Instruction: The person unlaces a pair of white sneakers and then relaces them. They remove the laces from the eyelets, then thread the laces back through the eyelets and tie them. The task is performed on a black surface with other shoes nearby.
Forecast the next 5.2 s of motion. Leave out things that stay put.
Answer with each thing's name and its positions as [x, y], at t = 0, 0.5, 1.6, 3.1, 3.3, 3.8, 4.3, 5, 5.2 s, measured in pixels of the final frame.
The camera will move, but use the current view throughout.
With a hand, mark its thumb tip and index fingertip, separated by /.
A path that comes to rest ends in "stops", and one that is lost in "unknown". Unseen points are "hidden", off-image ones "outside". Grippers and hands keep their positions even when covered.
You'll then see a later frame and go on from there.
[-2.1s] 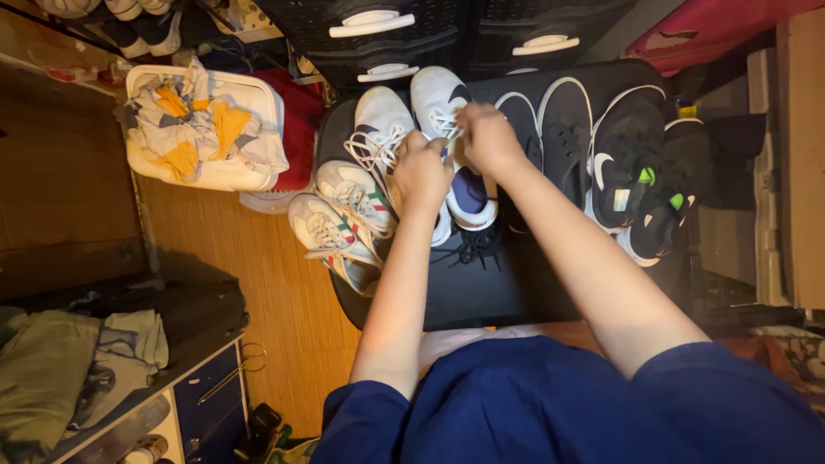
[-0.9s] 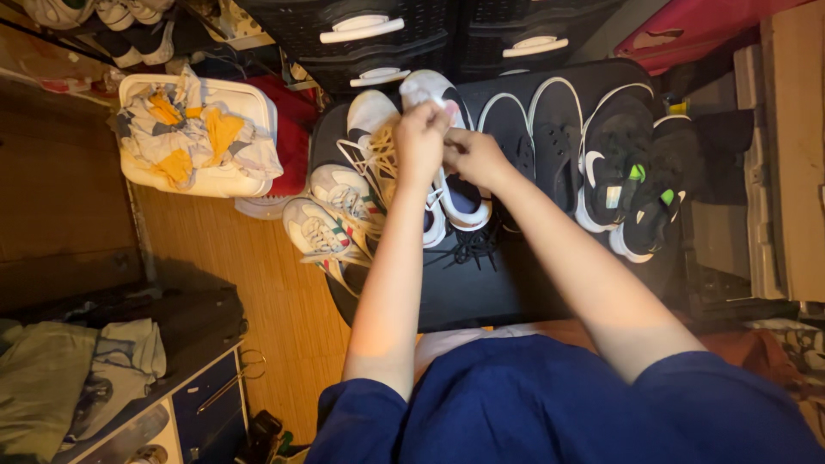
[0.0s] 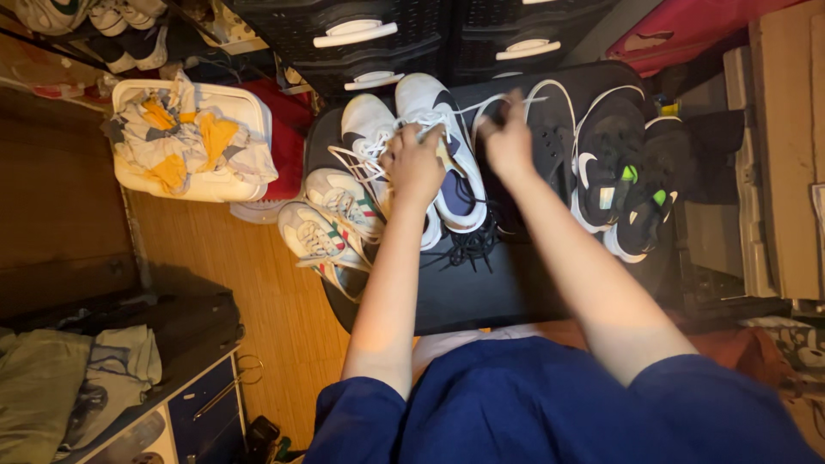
white shoelace: [460, 113] [469, 111] [461, 115] [455, 116] [455, 117] [444, 124] [441, 122] stops
left hand: [434, 158]/[442, 127] [444, 159]/[451, 128] [441, 139]/[426, 137] [449, 141]/[444, 132] [446, 143]/[447, 129] [430, 134]/[429, 132] [433, 149]/[420, 128] [444, 165]/[435, 151] [440, 162]/[434, 145]
right hand: [485, 118]/[516, 87] [450, 159]/[490, 107] [468, 163]/[457, 146] [463, 163]/[466, 144] [463, 163]/[465, 146] [466, 160]/[466, 145] [465, 157]/[464, 147] [449, 164]/[439, 145] [450, 168]/[445, 143]

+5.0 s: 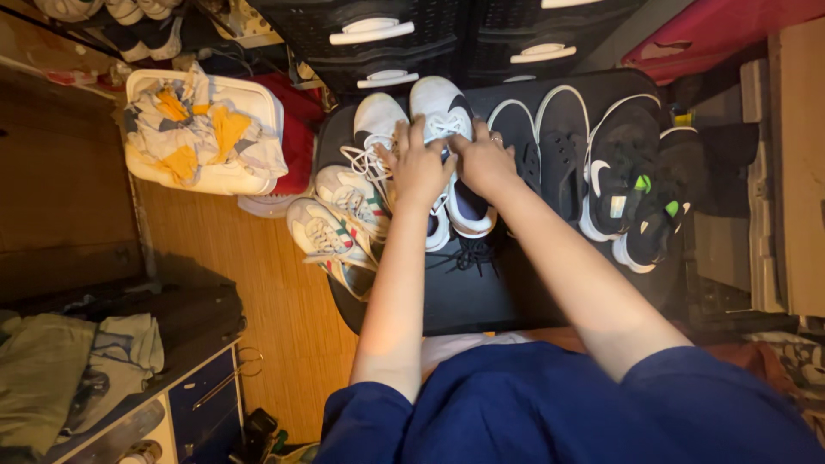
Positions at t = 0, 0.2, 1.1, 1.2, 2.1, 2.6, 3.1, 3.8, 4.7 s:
white shoelace: [445, 126] [448, 123] [468, 121] [476, 111] [471, 110] [451, 118] [457, 119] [447, 123] [440, 119]
left hand: [453, 161]/[445, 146] [450, 158]/[444, 140] [445, 117]/[448, 107] [446, 137]/[454, 124] [442, 146]/[450, 130] [423, 106]/[429, 121] [454, 145]/[444, 122] [448, 148]/[449, 121] [441, 139]/[432, 141]
right hand: [459, 160]/[449, 140] [459, 164]/[455, 138] [483, 108]/[469, 114] [505, 96]/[496, 98] [477, 135]/[484, 101] [457, 166]/[459, 124] [463, 101]/[459, 114] [466, 96]/[465, 123] [478, 144]/[483, 136]

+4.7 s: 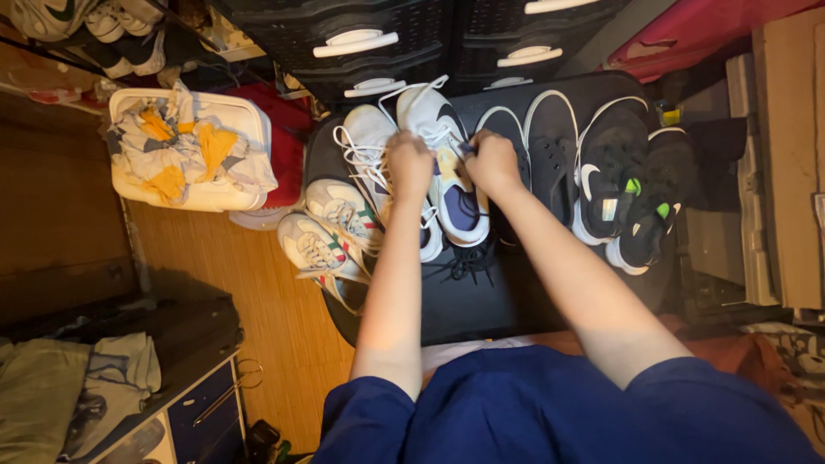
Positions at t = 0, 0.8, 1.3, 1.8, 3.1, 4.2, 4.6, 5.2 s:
white shoelace: [432, 126] [457, 122] [446, 114] [466, 124] [458, 125] [460, 120] [443, 113] [443, 112]
left hand: [433, 147]/[425, 148] [433, 155]/[433, 143] [437, 114]/[434, 109] [440, 139]/[439, 146] [440, 152]/[436, 135] [461, 156]/[449, 137] [427, 118]/[443, 112] [445, 142]/[448, 126]
right hand: [470, 151]/[475, 143] [492, 92]/[487, 106] [466, 122]/[449, 134] [505, 104]/[509, 92] [454, 166]/[456, 140] [462, 105]/[453, 104] [457, 144]/[453, 137] [457, 132]/[455, 131]

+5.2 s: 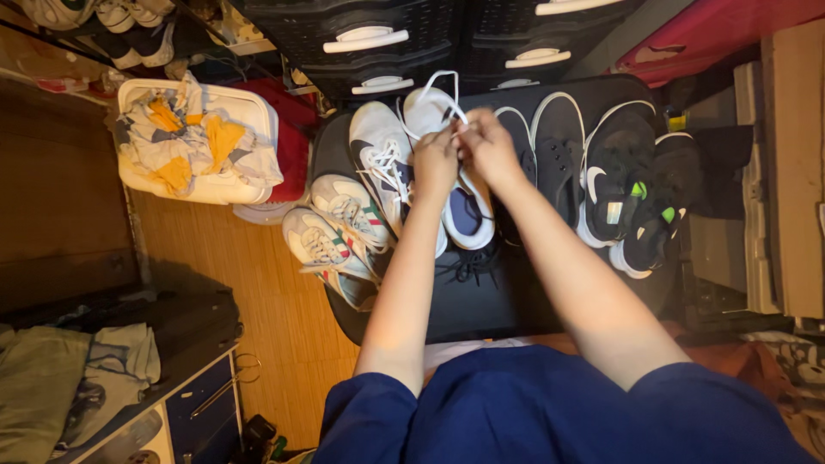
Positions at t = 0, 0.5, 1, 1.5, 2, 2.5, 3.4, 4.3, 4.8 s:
white shoelace: [450, 111] [460, 118] [459, 116] [453, 122] [456, 115] [457, 125] [455, 121] [447, 128] [451, 127]
left hand: [451, 141]/[454, 125] [447, 131]/[450, 130] [446, 136]/[448, 139] [447, 134]/[449, 134] [428, 117]/[439, 131] [448, 152]/[440, 135] [447, 145]/[446, 148] [437, 143]/[432, 141] [454, 148]/[446, 151]
right hand: [464, 131]/[462, 130] [474, 137]/[497, 97] [472, 149]/[464, 129] [469, 126]/[468, 126] [454, 161]/[453, 127] [471, 168]/[462, 148] [480, 130]/[494, 96] [460, 166]/[457, 164] [465, 150]/[454, 143]

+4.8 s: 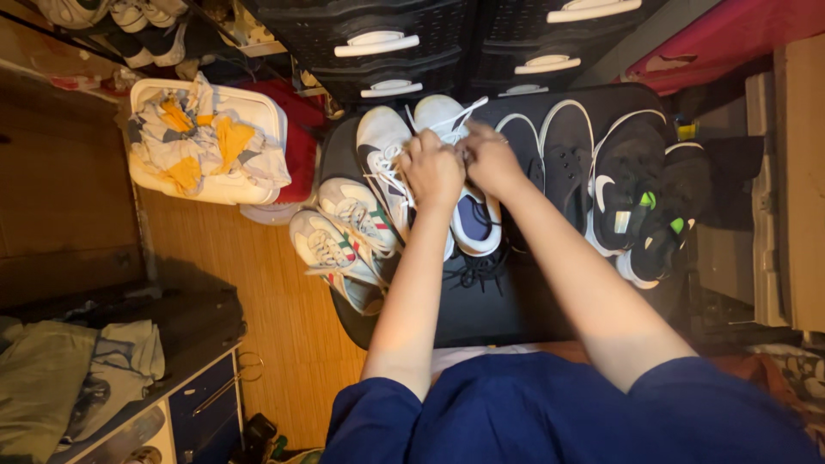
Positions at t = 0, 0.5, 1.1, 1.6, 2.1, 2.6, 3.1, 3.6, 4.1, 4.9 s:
white shoelace: [455, 130] [459, 126] [459, 124] [466, 133] [458, 138] [450, 149] [473, 144] [459, 155] [477, 160] [476, 173]
left hand: [458, 152]/[449, 154] [464, 152]/[462, 155] [462, 149]/[455, 153] [444, 145]/[445, 151] [460, 157]/[447, 162] [441, 154]/[438, 145] [441, 163]/[425, 134] [449, 168]/[443, 147] [446, 166]/[443, 137] [450, 164]/[439, 141]
right hand: [469, 154]/[458, 147] [474, 158]/[478, 138] [474, 165]/[472, 141] [473, 164]/[475, 140] [476, 159]/[470, 138] [460, 156]/[446, 140] [497, 111]/[496, 123] [461, 166]/[472, 158] [497, 106]/[491, 112] [490, 154]/[504, 155]

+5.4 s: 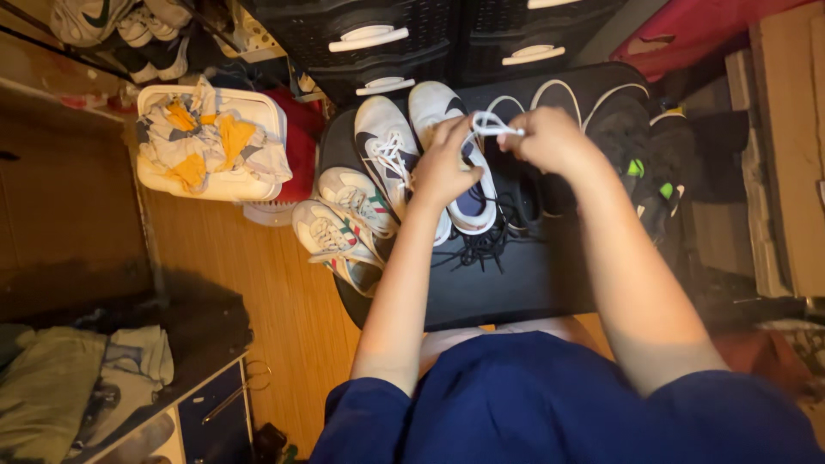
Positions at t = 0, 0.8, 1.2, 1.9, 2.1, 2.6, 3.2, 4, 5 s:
white shoelace: [494, 128] [515, 224] [516, 208] stops
white sneaker with navy swoosh: [396, 161] [396, 161] [396, 161] [396, 161] [412, 183] [412, 173] [420, 173] stops
white shoelace: [389, 153] [389, 153] [398, 175] [410, 151] [408, 163] [414, 170] [412, 161] stops
left hand: [476, 169]/[471, 122] [496, 208]/[490, 194] [393, 194]/[395, 186] [408, 149]/[407, 145] [416, 196]/[410, 181] [415, 183]/[409, 179] [410, 173]/[403, 167] [405, 162]/[402, 170] [387, 137]/[400, 144]
right hand: [508, 144]/[509, 146] [519, 183]/[519, 178] [436, 203]/[431, 196] [419, 191]/[420, 189] [432, 145]/[428, 157] [432, 200]/[430, 182] [457, 160]/[456, 131] [447, 190]/[455, 177] [433, 189]/[441, 183]

